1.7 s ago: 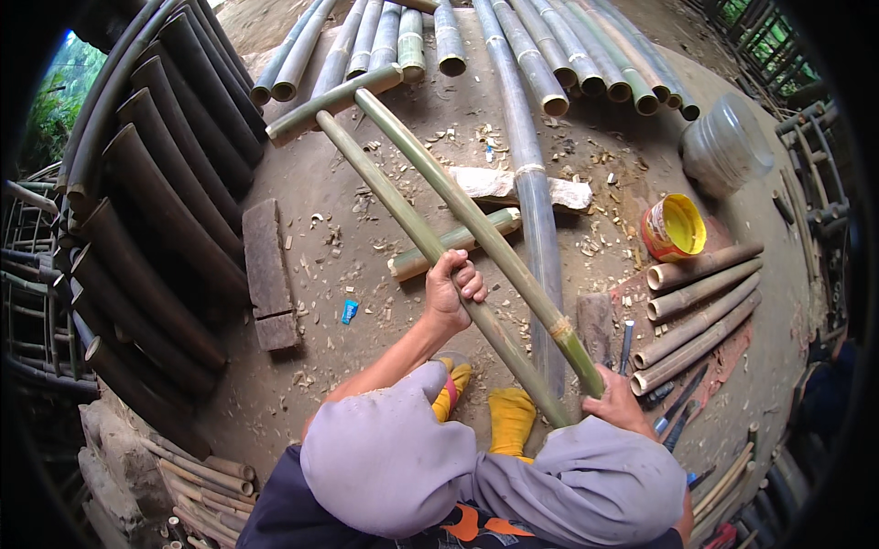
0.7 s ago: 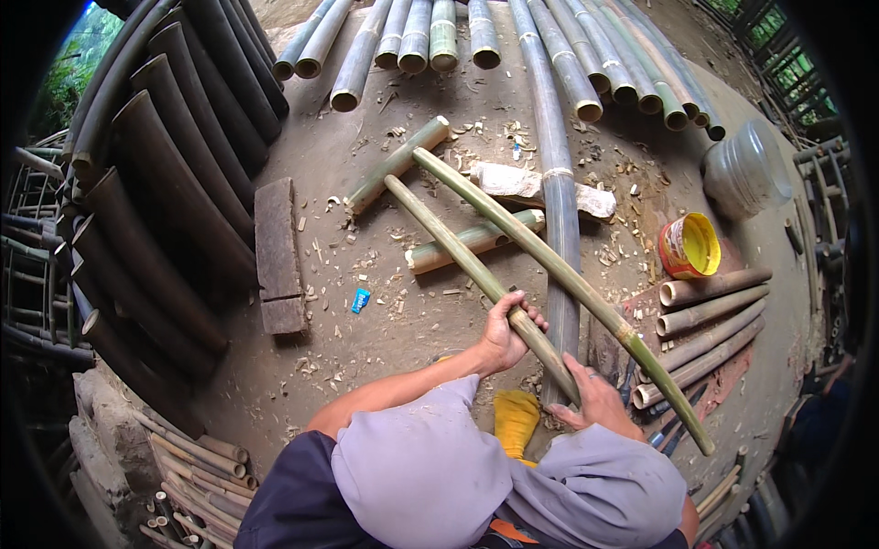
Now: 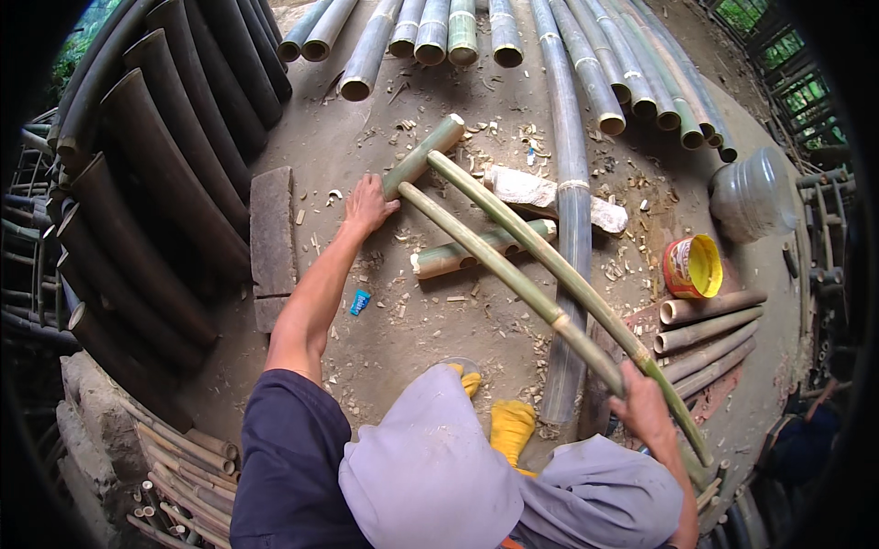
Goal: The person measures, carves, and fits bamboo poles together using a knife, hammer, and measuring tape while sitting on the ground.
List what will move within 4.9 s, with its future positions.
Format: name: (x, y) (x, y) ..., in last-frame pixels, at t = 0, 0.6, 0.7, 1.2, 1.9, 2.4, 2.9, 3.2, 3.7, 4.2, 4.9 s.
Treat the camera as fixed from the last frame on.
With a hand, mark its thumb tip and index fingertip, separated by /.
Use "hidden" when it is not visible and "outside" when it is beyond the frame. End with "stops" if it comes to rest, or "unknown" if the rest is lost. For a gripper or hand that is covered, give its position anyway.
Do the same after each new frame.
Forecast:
thin green bamboo pole: (540, 301) (528, 313) (520, 316) (533, 305) (541, 297) (539, 305) (527, 311) (571, 290) (627, 321) (572, 315) (649, 485)
short greenish bamboo piece with two holes: (408, 167) (410, 165) (414, 166) (409, 168) (407, 167) (406, 167) (408, 167) (408, 167) (400, 161) (397, 154) (383, 155)
left hand: (398, 205)/(379, 184) (398, 202)/(377, 184) (399, 202)/(380, 184) (399, 203)/(377, 185) (400, 201)/(378, 187) (395, 201)/(374, 188) (397, 201)/(376, 187) (394, 204)/(374, 188) (391, 193)/(368, 182) (375, 195)/(359, 184) (365, 182)/(349, 175)
right hand: (608, 405)/(621, 382) (595, 417)/(611, 396) (585, 428)/(601, 408) (609, 412)/(620, 391) (620, 400)/(630, 375) (615, 411)/(628, 386) (597, 426)/(613, 404) (656, 374)/(663, 347) (716, 400)/(724, 387) (619, 453)/(635, 432) (626, 491)/(633, 495)

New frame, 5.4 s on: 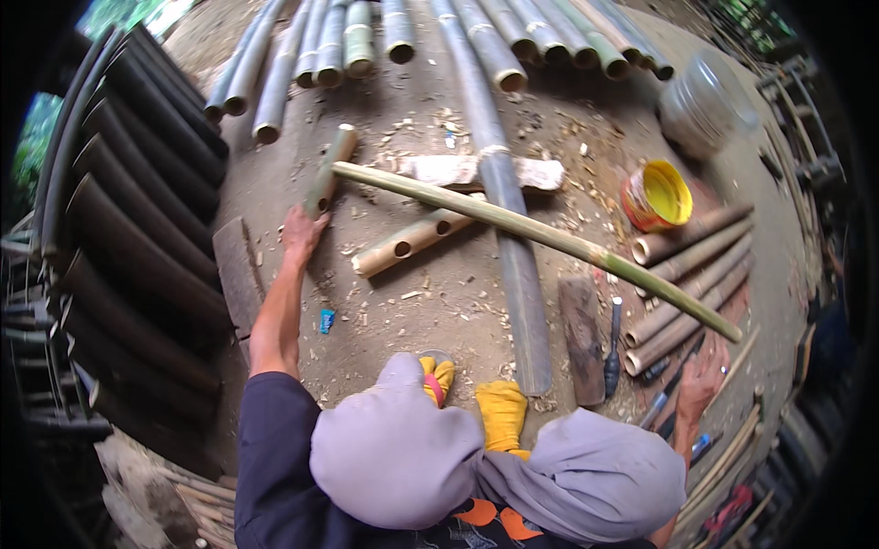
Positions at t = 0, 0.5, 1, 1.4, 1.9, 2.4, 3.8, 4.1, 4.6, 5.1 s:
thin green bamboo pole with a dark green end: (547, 236) (553, 240) (564, 238) (564, 246) (570, 250) (566, 261) (567, 149) (561, 163) (570, 110) (239, 82)
short greenish bamboo piece with two holes: (327, 181) (333, 195) (334, 193) (334, 199) (337, 201) (334, 203) (351, 202) (347, 204) (350, 190) (315, 233)
left hand: (328, 216)/(306, 210) (344, 216)/(314, 202) (350, 204)/(328, 194) (351, 204)/(327, 193) (352, 206)/(328, 194) (349, 208)/(327, 197) (366, 214)/(342, 204) (363, 215)/(340, 207) (368, 200)/(334, 180) (299, 127)/(299, 133)
right hand: (692, 361)/(719, 336) (661, 296)/(665, 280) (697, 302)/(700, 276) (700, 322)/(701, 292) (704, 332)/(708, 309) (698, 339)/(703, 311) (670, 74)/(661, 64) (676, 84)/(662, 66) outside (712, 312)/(732, 286)

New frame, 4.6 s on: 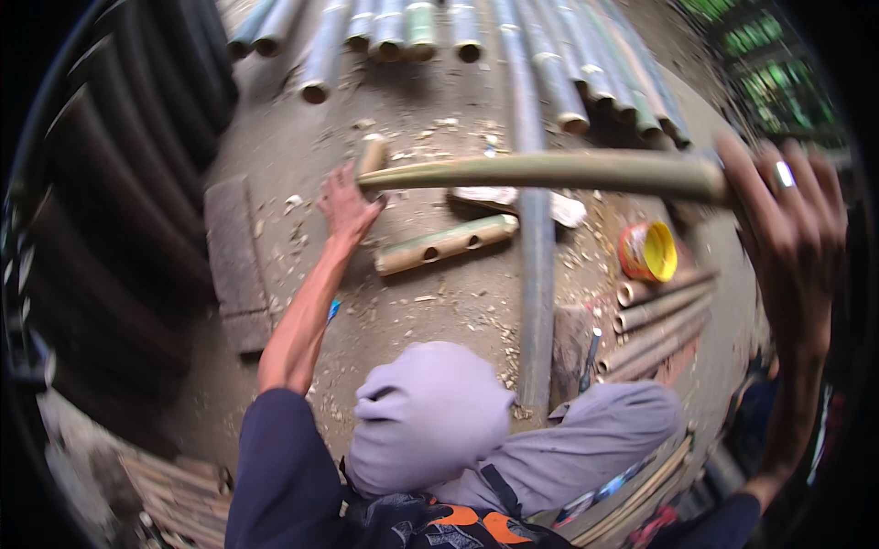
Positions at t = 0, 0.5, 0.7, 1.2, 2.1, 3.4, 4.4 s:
thin green bamboo pole with a dark green end: (618, 172) (320, 28) (314, 51) (537, 76) (522, 96) (603, 133) (605, 152)
short greenish bamboo piece with two holes: (367, 178) (334, 225) (391, 247) (501, 278) (493, 264) (535, 273) (532, 287)
chisel with a black wrapped handle: (591, 360) (591, 360) (591, 360) (583, 363) (622, 317) (472, 320) (562, 326)
left hand: (383, 193)/(351, 164) (352, 106)/(348, 113) (373, 86)/(369, 95) (566, 177)/(552, 173) (566, 190)/(556, 198) (634, 231)/(625, 228) (630, 242)/(625, 238)
right hand: (756, 182)/(738, 137) (679, 351)/(698, 335) (564, 412)/(582, 399) (570, 380)/(579, 374) (625, 328)/(617, 319) (473, 343)/(463, 313) (537, 351)/(551, 326)

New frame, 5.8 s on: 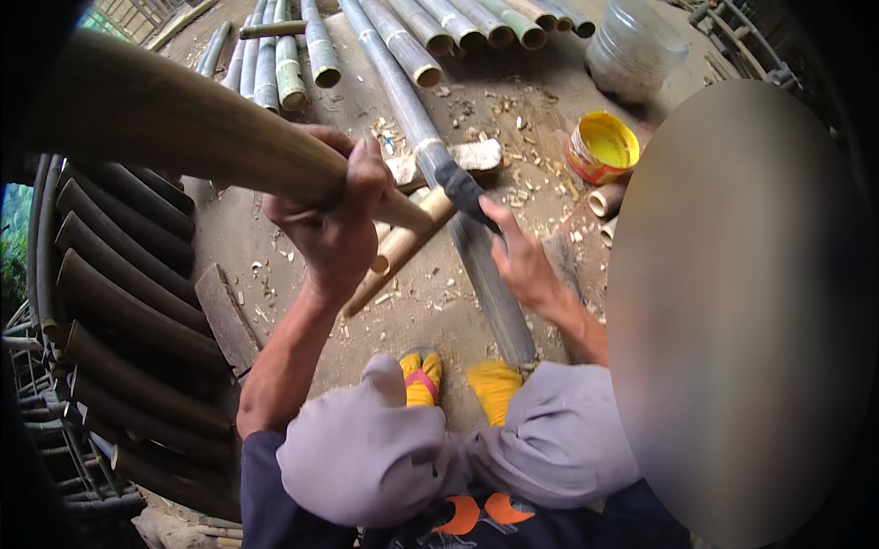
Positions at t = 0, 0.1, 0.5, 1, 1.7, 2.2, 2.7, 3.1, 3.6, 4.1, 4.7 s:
thin green bamboo pole with a dark green end: (206, 130) (218, 125) (187, 133) (205, 125) (397, 81) (579, 116) (737, 334) (697, 319) stops
short greenish bamboo piece with two holes: (404, 244) (405, 240) (423, 212) (407, 254) (407, 254) (407, 254) (407, 254) (407, 254) (407, 254) (407, 254) (396, 260)
short tan bamboo piece with two holes: (396, 241) (396, 241) (396, 241) (396, 241) (396, 241) (396, 241) (396, 241) (396, 241) (396, 228) (320, 270) (295, 278)
chisel with a black wrapped handle: (481, 210) (484, 237) (411, 294) (601, 250) (595, 284) stops
left hand: (364, 145)/(348, 144) (364, 136)/(349, 135) (337, 123)/(322, 126) (334, 157)/(322, 159) (480, 148)/(464, 161) (625, 229)/(606, 217) (402, 216)/(401, 196) (355, 241)/(341, 221) (368, 278)/(352, 253) (333, 317)/(312, 311) (426, 265)/(395, 265)
right hand: (495, 245)/(490, 200) (502, 268)/(501, 238) (449, 322)/(422, 293) (601, 273)/(611, 243) (598, 302)/(604, 286) (513, 327)/(531, 309) (636, 413)/(646, 411) (634, 446)/(651, 441) (546, 349)/(559, 321) (506, 357)/(520, 328) (507, 356)/(519, 328)

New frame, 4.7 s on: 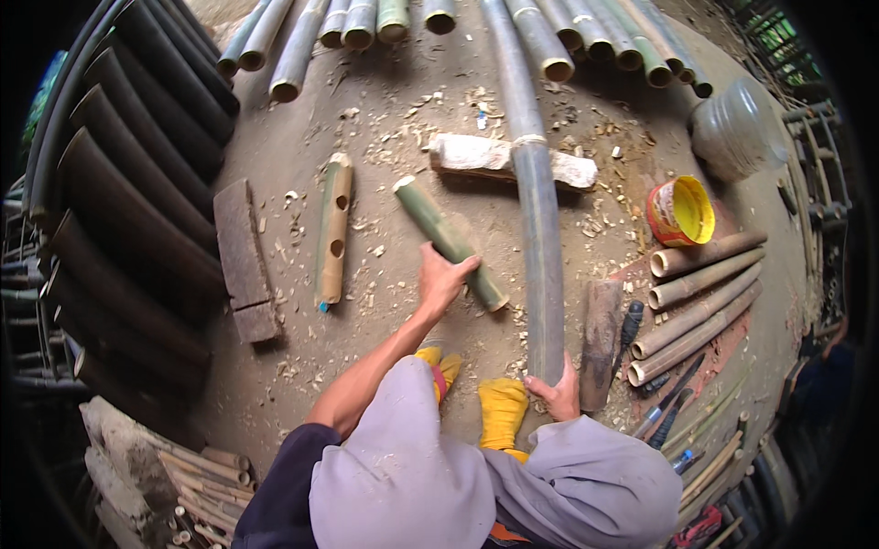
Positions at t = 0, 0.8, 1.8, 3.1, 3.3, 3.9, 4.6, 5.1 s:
short greenish bamboo piece with two holes: (450, 244) (366, 231) stops
long blue-grey bamboo pole: (530, 143) (528, 142) (523, 142) (504, 140) stops
white rectangular block: (512, 161) (512, 161) (510, 164) (494, 164) (498, 164) (496, 166) stops
long grey-brown bamboo pole: (529, 22) (529, 22) (529, 22) (529, 22) (529, 22) (529, 22) (537, 14) (544, 48)
left hand: (477, 258)/(441, 245) (415, 226)/(399, 188) (453, 194)/(454, 147) (442, 198)/(439, 152) (443, 201)/(437, 157) stops
right hand: (528, 380)/(545, 355) (530, 380)/(544, 356) (514, 378)/(534, 347) (502, 375)/(521, 346) (504, 372)/(529, 341) (536, 89)/(563, 52) (543, 54)/(560, 61) (575, 108)/(551, 121)

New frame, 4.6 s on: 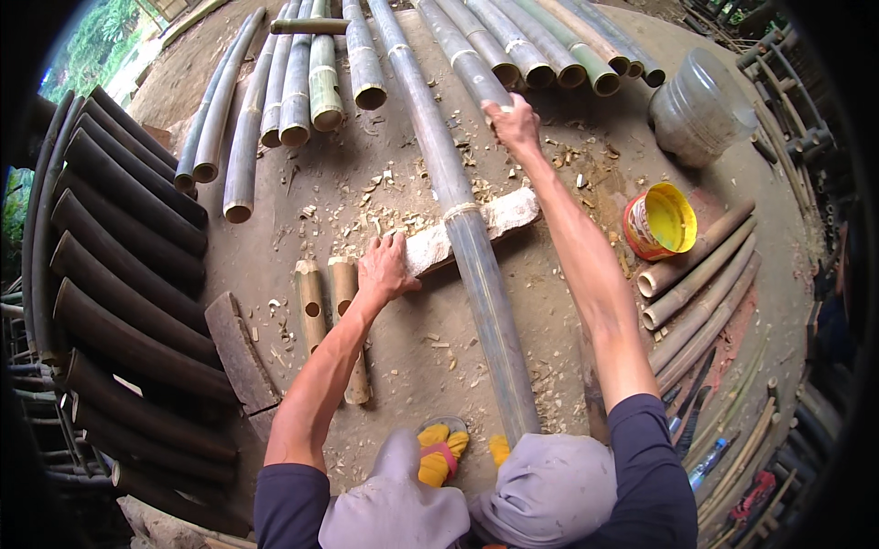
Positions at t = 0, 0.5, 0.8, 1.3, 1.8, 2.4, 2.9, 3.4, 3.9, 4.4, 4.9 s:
long grey-brown bamboo pole: (464, 58) (479, 96) (492, 117) (495, 162) (505, 206) (495, 199) stops
left hand: (415, 285)/(400, 245) (413, 281)/(399, 244) (412, 278)/(399, 241) (413, 276)/(399, 240) (412, 276)/(399, 241) (328, 212)/(292, 201) (258, 173)/(258, 181) (251, 173)/(263, 182) (260, 194)/(263, 204) (256, 195)/(261, 204) (249, 192)/(256, 201)
right hand: (480, 103)/(500, 102) (524, 155)/(504, 174) (541, 187)/(514, 200) (537, 317)/(558, 289) (539, 388)/(572, 353) (548, 373)/(571, 340) (556, 374)/(575, 345) (556, 374)/(574, 346) (553, 375)/(574, 345) (550, 376)/(575, 346) (539, 378)/(571, 349)

